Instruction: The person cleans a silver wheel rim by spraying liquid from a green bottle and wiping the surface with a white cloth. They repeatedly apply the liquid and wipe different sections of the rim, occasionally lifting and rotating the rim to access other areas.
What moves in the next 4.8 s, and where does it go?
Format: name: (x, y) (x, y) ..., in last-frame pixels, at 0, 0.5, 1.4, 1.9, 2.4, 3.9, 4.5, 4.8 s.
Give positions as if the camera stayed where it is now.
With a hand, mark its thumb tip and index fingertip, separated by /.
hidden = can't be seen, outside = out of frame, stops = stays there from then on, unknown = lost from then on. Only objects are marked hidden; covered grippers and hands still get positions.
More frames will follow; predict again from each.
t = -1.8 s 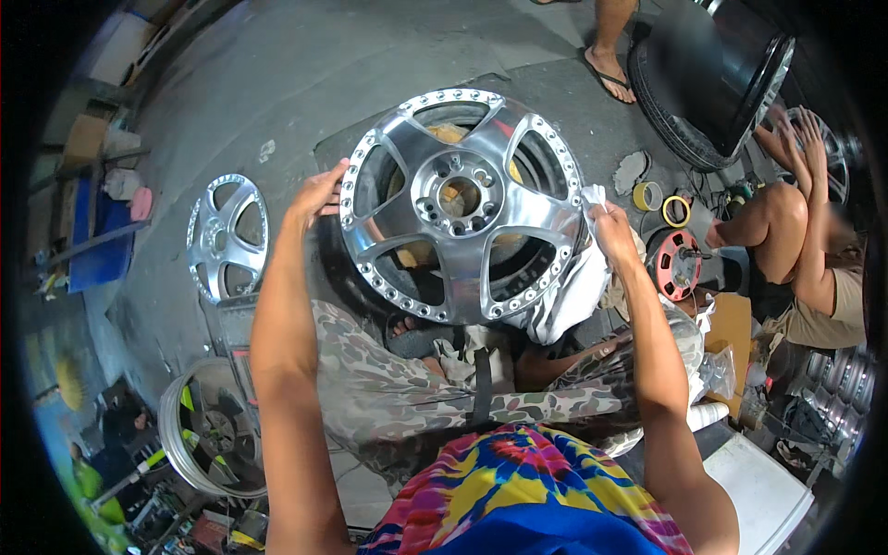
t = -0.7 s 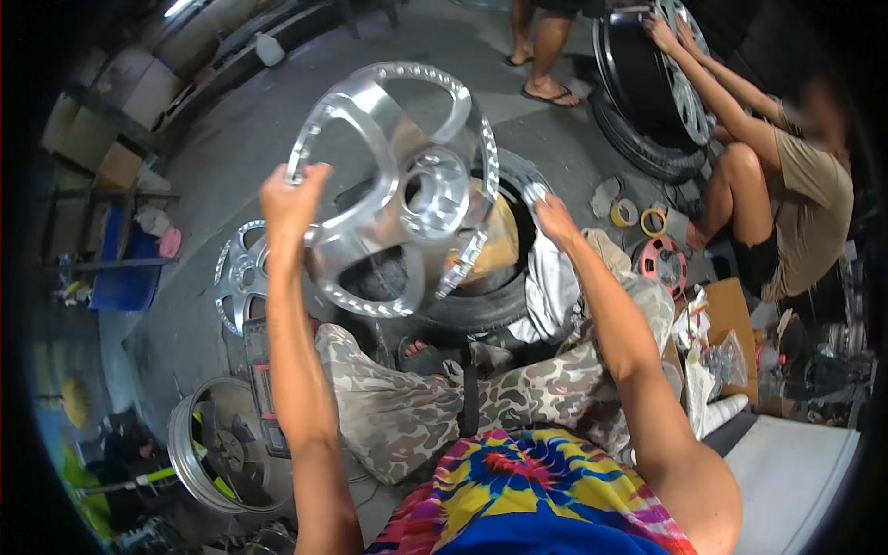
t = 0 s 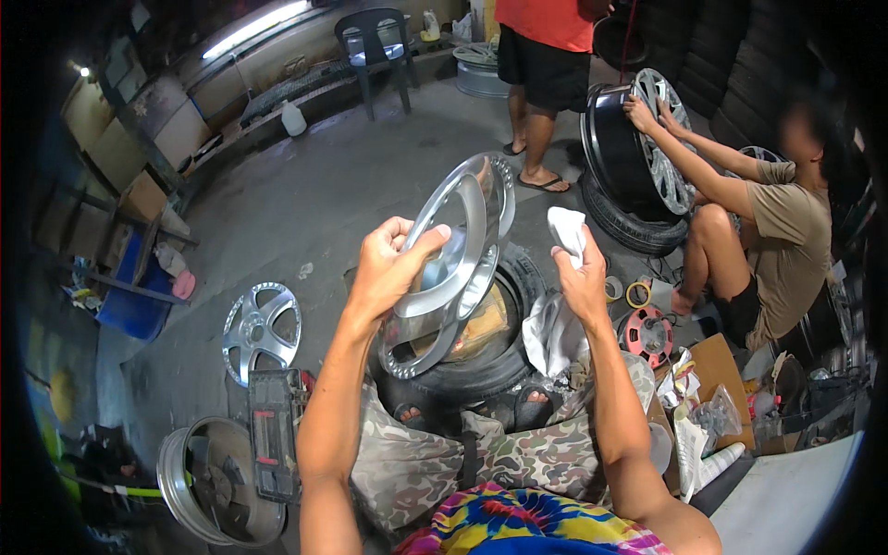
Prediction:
silver five-spoke wheel rim face: (447, 264) (450, 271) (425, 280) (430, 267) (431, 266) (421, 270) (412, 264) (396, 269)
white cloth: (558, 298) (518, 237) (487, 236) (410, 307) (431, 383) (515, 260) (510, 281) (502, 307)
left hand: (440, 231)/(427, 238) (405, 205)/(438, 248) (355, 204)/(420, 248) (336, 187)/(426, 210) (338, 184)/(428, 211) (385, 215)/(410, 230) (323, 223)/(357, 217) (290, 227)/(335, 231)
right hand: (558, 250)/(565, 224) (513, 215)/(506, 185) (491, 216)/(478, 195) (442, 322)/(416, 309) (440, 336)/(420, 327) (496, 183)/(486, 167) (512, 231)/(504, 227) (490, 291)/(483, 290)

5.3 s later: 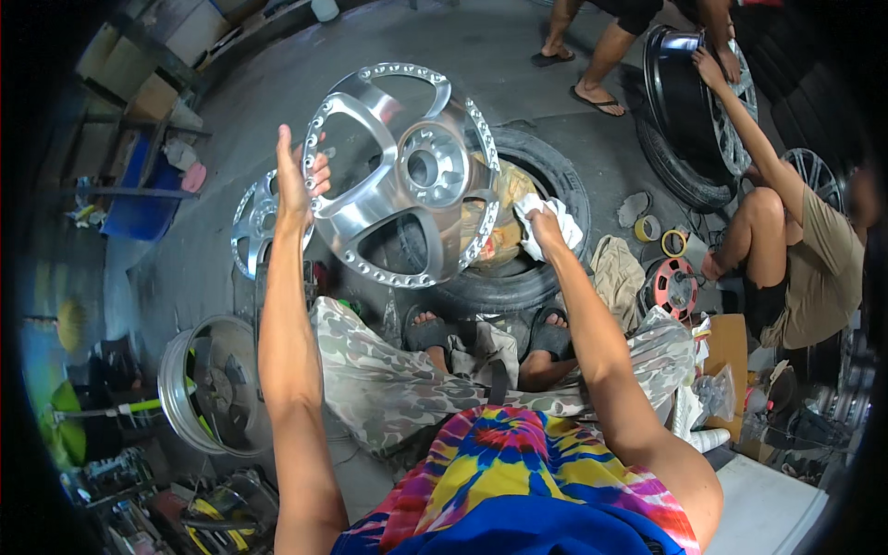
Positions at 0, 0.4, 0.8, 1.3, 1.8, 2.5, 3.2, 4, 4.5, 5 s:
silver five-spoke wheel rim face: (407, 173) (427, 170) (442, 165) (428, 151) (450, 170) (444, 168) (419, 206) (439, 224) stops
white cloth: (544, 226) (538, 263) (511, 301) (477, 294) (493, 199) (527, 265) (530, 279) (542, 270) (528, 264) (530, 278)
left hand: (279, 127)/(326, 139) (309, 92)/(360, 113) (334, 76)/(385, 97) (318, 90)/(389, 101) (319, 92)/(407, 91) (306, 98)/(382, 102) (292, 213)/(332, 220) (371, 273)/(373, 280) (373, 278)/(367, 285) (374, 280)/(368, 288)
right hand: (528, 216)/(520, 209) (533, 256)/(526, 251) (524, 290)/(506, 277) (465, 233)/(437, 223) (413, 87)/(393, 76) (549, 280)/(538, 273) (541, 265)/(533, 272) (556, 210)/(536, 217) (540, 232)/(531, 230) (538, 225)/(535, 216)

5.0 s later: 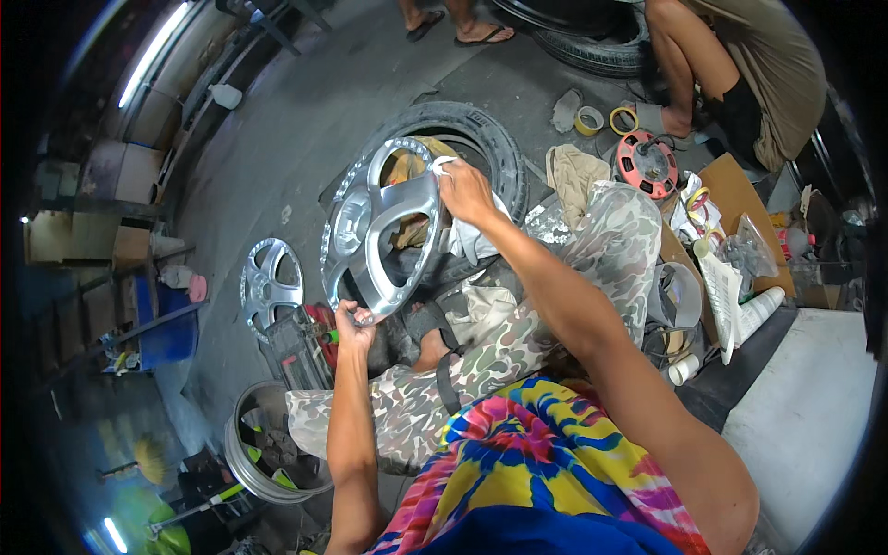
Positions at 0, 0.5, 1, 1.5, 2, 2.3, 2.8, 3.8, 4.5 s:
silver five-spoke wheel rim face: (380, 226) (392, 230) (396, 221) (401, 206) stops
white cloth: (469, 229) (473, 221) (484, 253) (547, 272) (551, 264) (541, 262) (459, 304) (403, 247) (408, 312)
green bottle: (333, 336) (333, 336) (333, 336) (333, 336) (333, 336) (333, 336) (333, 336) (333, 336) (364, 335)
left hand: (352, 300)/(351, 309) (381, 302)/(380, 314) (436, 274)/(439, 277) (488, 225)/(489, 222) (510, 227)/(517, 217) (524, 219)/(548, 223) (413, 290)/(416, 291) (373, 342)/(350, 350) (387, 337)/(371, 328)
right hand: (446, 180)/(444, 173) (472, 224)/(467, 214) (495, 273)/(490, 279) (555, 231)/(552, 232) (569, 220)/(555, 221) (550, 229)/(529, 234) (490, 252)/(479, 257) (402, 263)/(402, 262) (419, 324)/(405, 312)

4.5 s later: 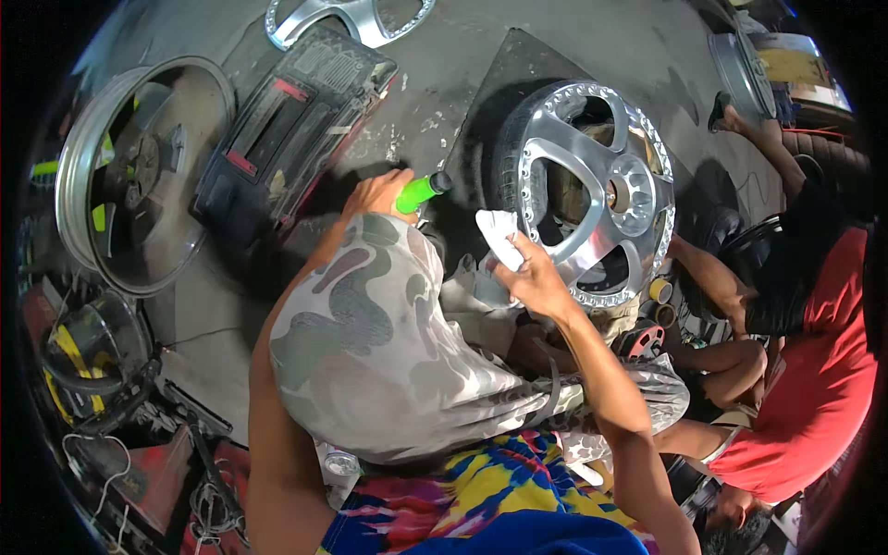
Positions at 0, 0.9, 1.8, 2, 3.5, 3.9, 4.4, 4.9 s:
white cloth: (497, 247) (477, 261) (481, 264) (526, 301) (541, 285) (523, 275) (554, 240) (577, 246)
green bottle: (418, 193) (407, 217) (407, 205) (402, 166) (370, 166) stops
left hand: (411, 209)/(407, 179) (374, 234)/(384, 203) (408, 222)/(403, 188) (407, 183)/(392, 159) (383, 249)/(365, 211) (425, 278)/(419, 242) (493, 302)/(514, 281) (515, 313)/(543, 308)
right hand: (495, 271)/(490, 240) (471, 243)/(460, 233) (471, 254)/(460, 250) (523, 317)/(511, 289) (544, 220)/(525, 201) (550, 251)/(534, 240) (540, 150)/(537, 135) (558, 132)/(551, 120)

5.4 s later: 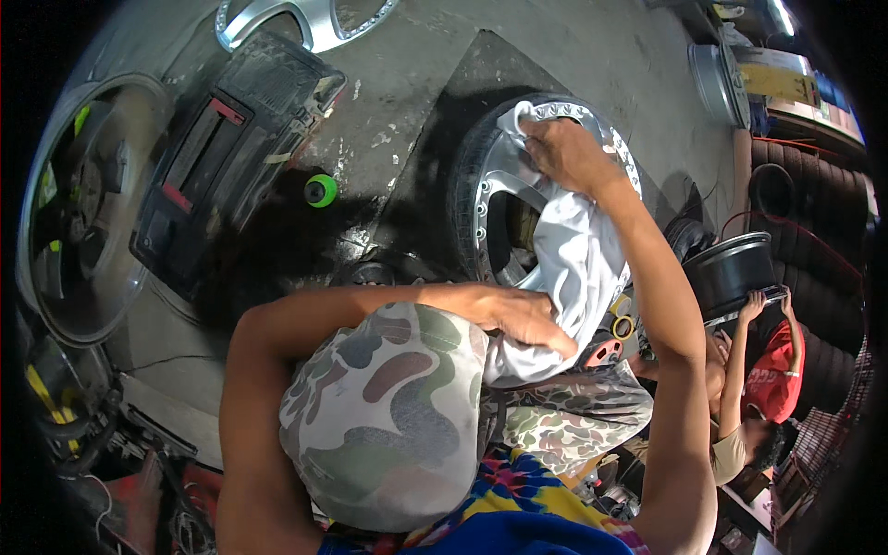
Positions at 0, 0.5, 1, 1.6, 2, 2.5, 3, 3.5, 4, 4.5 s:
white cloth: (572, 271) (620, 242) (588, 269) (613, 308) (563, 326) (500, 394) (513, 371) (519, 367) (542, 351) (540, 358)
left hand: (565, 351)/(545, 355) (620, 293)/(601, 306) (604, 346)/(577, 342) (633, 324)/(604, 320) (565, 351)/(548, 333) (495, 453)/(502, 419) (508, 418)/(524, 396) (512, 416)/(528, 386) (525, 411)/(541, 379) (531, 412)/(547, 383)
right hand: (537, 140)/(528, 121) (619, 141)/(617, 138) (525, 140)/(516, 126) (641, 232)/(642, 230) (595, 307)/(595, 297) (507, 337)/(506, 326) (541, 323)/(547, 316) (556, 312)/(559, 309) (585, 296)/(584, 293) (581, 301)/(585, 296)

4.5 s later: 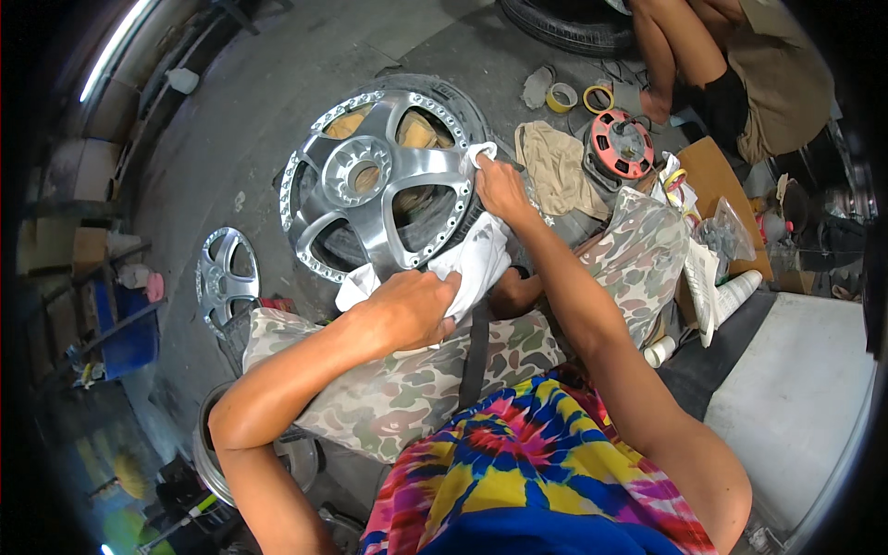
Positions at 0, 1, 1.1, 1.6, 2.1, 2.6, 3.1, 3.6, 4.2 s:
white cloth: (469, 261) (473, 263) (479, 279) (473, 327) (501, 275) (491, 310) (414, 324) (380, 318) (403, 332)
left hand: (448, 323)/(442, 287) (448, 324)/(444, 290) (449, 335)/(444, 302) (453, 368)/(453, 332) (457, 350)/(454, 321) (435, 354)/(434, 344) (437, 400)/(445, 382) (406, 384)/(405, 360) (415, 398)/(419, 380)
right hand: (479, 172)/(480, 163) (480, 173)/(483, 169) (482, 190)/(483, 186) (444, 270)/(436, 262) (491, 206)/(487, 201) (466, 263)/(464, 260) (445, 268)/(451, 262) (324, 259)/(335, 250) (435, 268)/(448, 260)

